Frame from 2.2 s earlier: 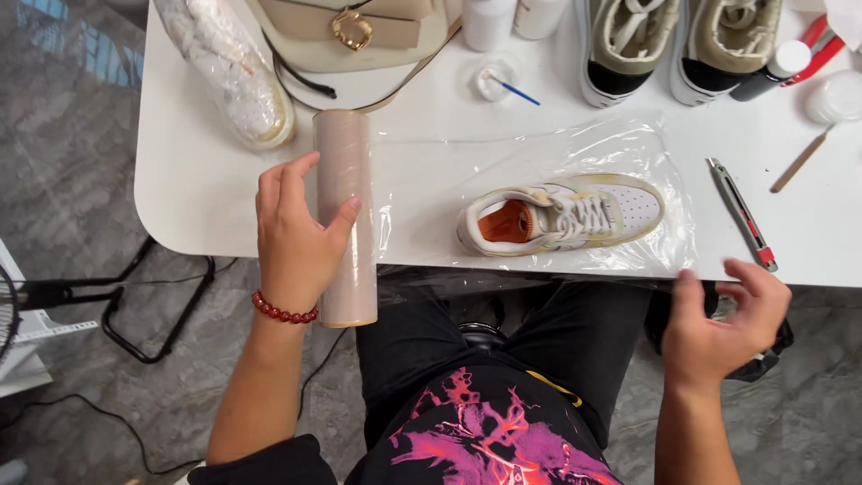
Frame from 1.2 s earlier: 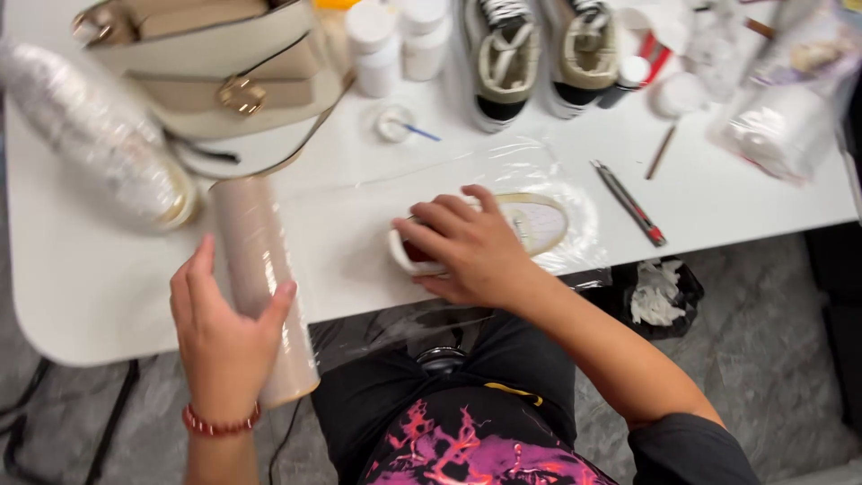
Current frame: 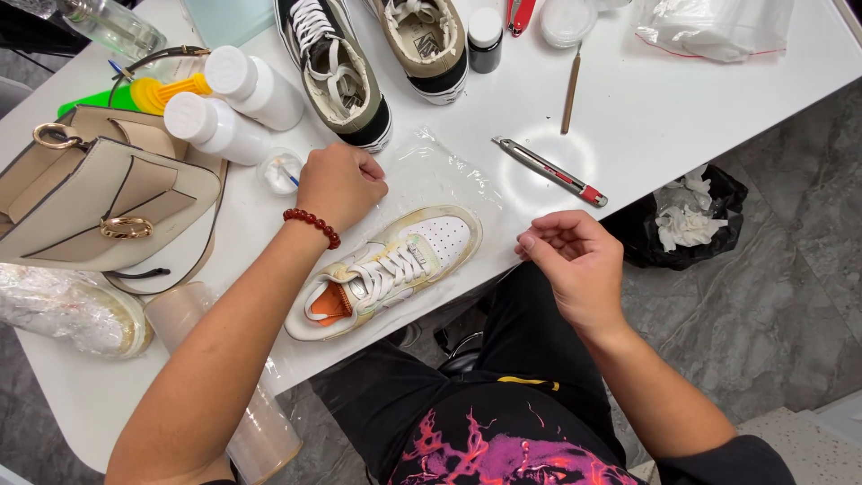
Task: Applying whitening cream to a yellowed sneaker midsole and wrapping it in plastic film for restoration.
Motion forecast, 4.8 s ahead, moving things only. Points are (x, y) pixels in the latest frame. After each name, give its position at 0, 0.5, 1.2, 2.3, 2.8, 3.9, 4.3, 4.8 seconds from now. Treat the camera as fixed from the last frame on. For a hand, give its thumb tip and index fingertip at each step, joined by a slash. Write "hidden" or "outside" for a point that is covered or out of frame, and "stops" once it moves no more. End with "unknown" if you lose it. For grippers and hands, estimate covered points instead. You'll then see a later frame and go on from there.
left hand: (380, 187)/(378, 178) (405, 206)/(402, 187) (426, 204)/(434, 191) (409, 176)/(415, 156) (410, 173)/(424, 175) (394, 147)/(396, 133) (393, 149)/(394, 134) (402, 153)/(396, 134)
right hand: (528, 239)/(535, 225) (479, 219)/(482, 198) (472, 228)/(480, 201) (447, 226)/(437, 206) (464, 282)/(436, 267) (462, 189)/(431, 198) (453, 193)/(426, 202) (465, 192)/(435, 199)

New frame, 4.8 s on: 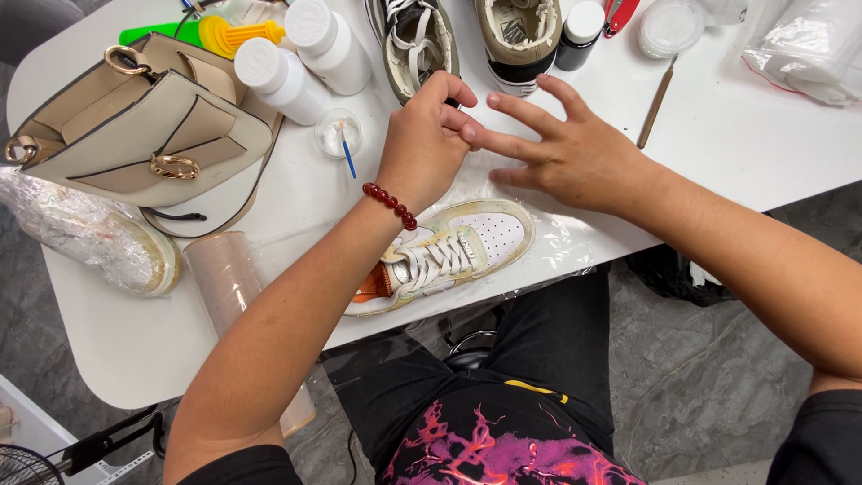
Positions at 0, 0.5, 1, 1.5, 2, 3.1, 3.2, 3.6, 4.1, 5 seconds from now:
left hand: (469, 125)/(468, 104) (496, 175)/(501, 151) (490, 184)/(495, 164) (497, 169)/(504, 151) (496, 171)/(503, 154) (511, 193)/(518, 174) (514, 196)/(517, 179) (526, 220)/(519, 192) (516, 210)/(539, 158) (508, 209)/(529, 137)
right hand: (524, 177)/(492, 179) (595, 196)/(600, 153) (579, 273)/(613, 233) (586, 260)/(579, 233) (568, 254)/(551, 224) (535, 202)/(528, 193) (531, 198)/(527, 188) (524, 193)/(518, 185) (560, 185)/(568, 149) (517, 235)/(522, 181)

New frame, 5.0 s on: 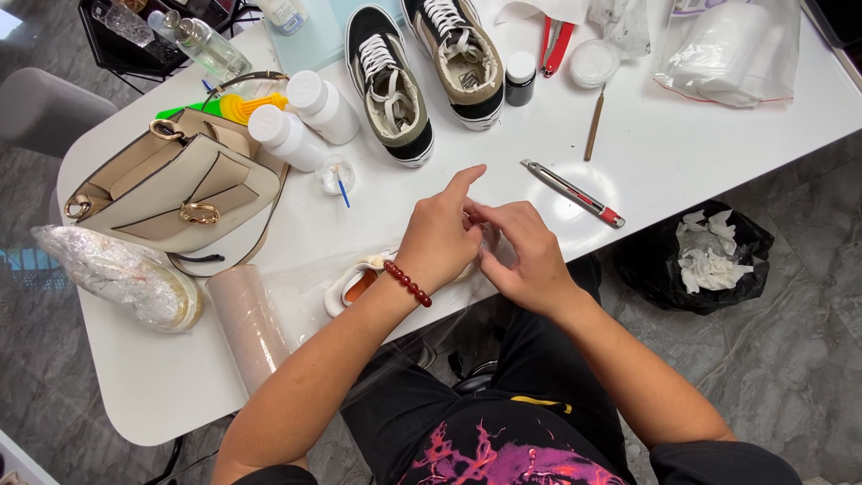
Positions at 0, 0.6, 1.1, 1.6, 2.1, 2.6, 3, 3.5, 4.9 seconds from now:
roll of clear plastic film: (255, 350) (267, 365) (248, 375) (260, 337) (392, 269) (414, 264) (433, 250) (427, 244) (505, 239)
white yellowed sneaker with orange insole: (407, 264) (407, 264) (407, 285) (413, 282) (452, 259) (407, 274) (407, 274) (423, 264) (426, 262)
left hand: (475, 229)/(484, 168) (269, 376)/(206, 364) (240, 388)/(259, 358) (252, 364)/(286, 291) (417, 270)/(365, 228) (448, 276)/(373, 231) (323, 281)/(303, 267) (350, 283)/(343, 262) (349, 284)/(337, 256)
right hand: (483, 250)/(479, 203) (440, 298)/(427, 246) (443, 293)/(422, 265) (441, 290)/(423, 262) (455, 283)/(440, 259) (453, 249)/(448, 253) (449, 246)/(449, 235) (460, 248)/(453, 223) (517, 257)/(546, 179)

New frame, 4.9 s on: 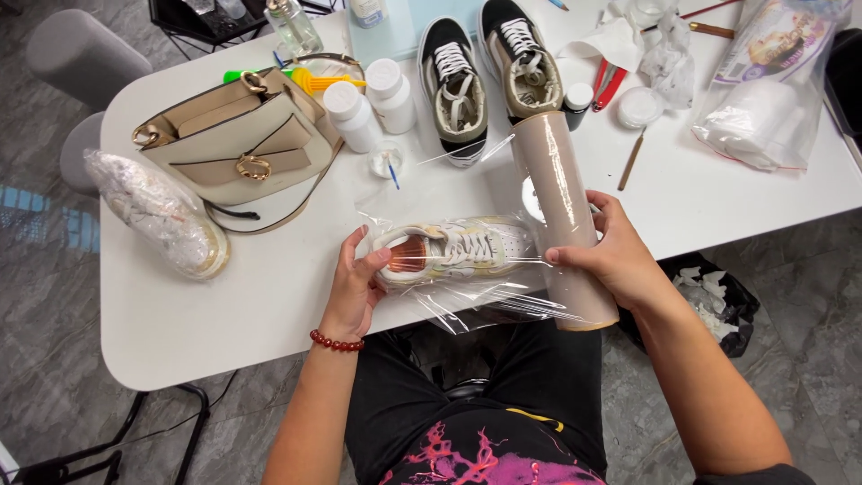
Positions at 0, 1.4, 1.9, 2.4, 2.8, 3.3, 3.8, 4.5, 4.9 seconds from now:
roll of clear plastic film: (564, 221) (563, 250) (510, 321) (510, 321) (472, 315) (480, 300) (436, 299) (334, 308) (316, 306)
white yellowed sneaker with orange insole: (455, 249) (442, 265) (444, 263) (506, 256) (513, 249) (536, 233) (546, 216) (490, 240) (471, 242)
left hand: (382, 252)/(366, 230) (341, 289)/(355, 248) (337, 307)/(371, 254) (403, 324)/(399, 256) (413, 301)/(419, 257) (497, 284)/(451, 234) (458, 275)/(396, 226) (344, 293)/(306, 234) (333, 292)/(306, 241)
right hand: (550, 254)/(581, 195) (564, 254)/(559, 209) (598, 216)/(539, 207) (612, 199)/(545, 182) (626, 184)/(566, 166) (660, 175)/(591, 153) (677, 159)/(611, 138) (581, 205)/(546, 193) (610, 209)/(612, 193)

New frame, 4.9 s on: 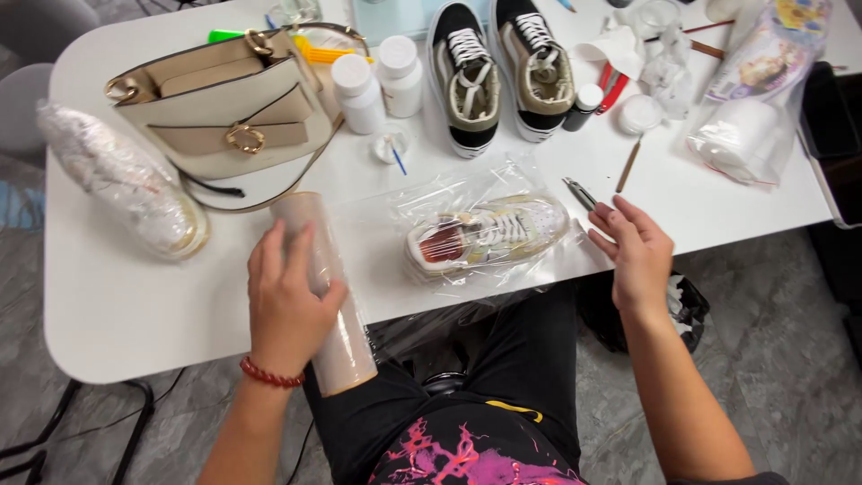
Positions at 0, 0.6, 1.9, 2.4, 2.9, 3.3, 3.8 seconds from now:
roll of clear plastic film: (323, 292) (318, 286) (320, 290) (321, 287) (325, 280) (318, 290) (303, 288)
red and silver utility knife: (593, 206) (616, 216) (378, 230) (376, 230) (416, 337) (474, 398) (326, 257)
left hand: (337, 278)/(315, 221) (395, 266)/(391, 224) (352, 264)/(346, 244) (353, 257)/(349, 233) (355, 261)/(348, 231) (349, 256)/(341, 215) (311, 238)/(245, 194)
right hand: (616, 211)/(614, 196) (611, 229)/(617, 212) (377, 265)/(380, 224) (384, 270)/(382, 225) (431, 379)/(424, 335) (484, 424)/(484, 384) (342, 282)/(345, 258)

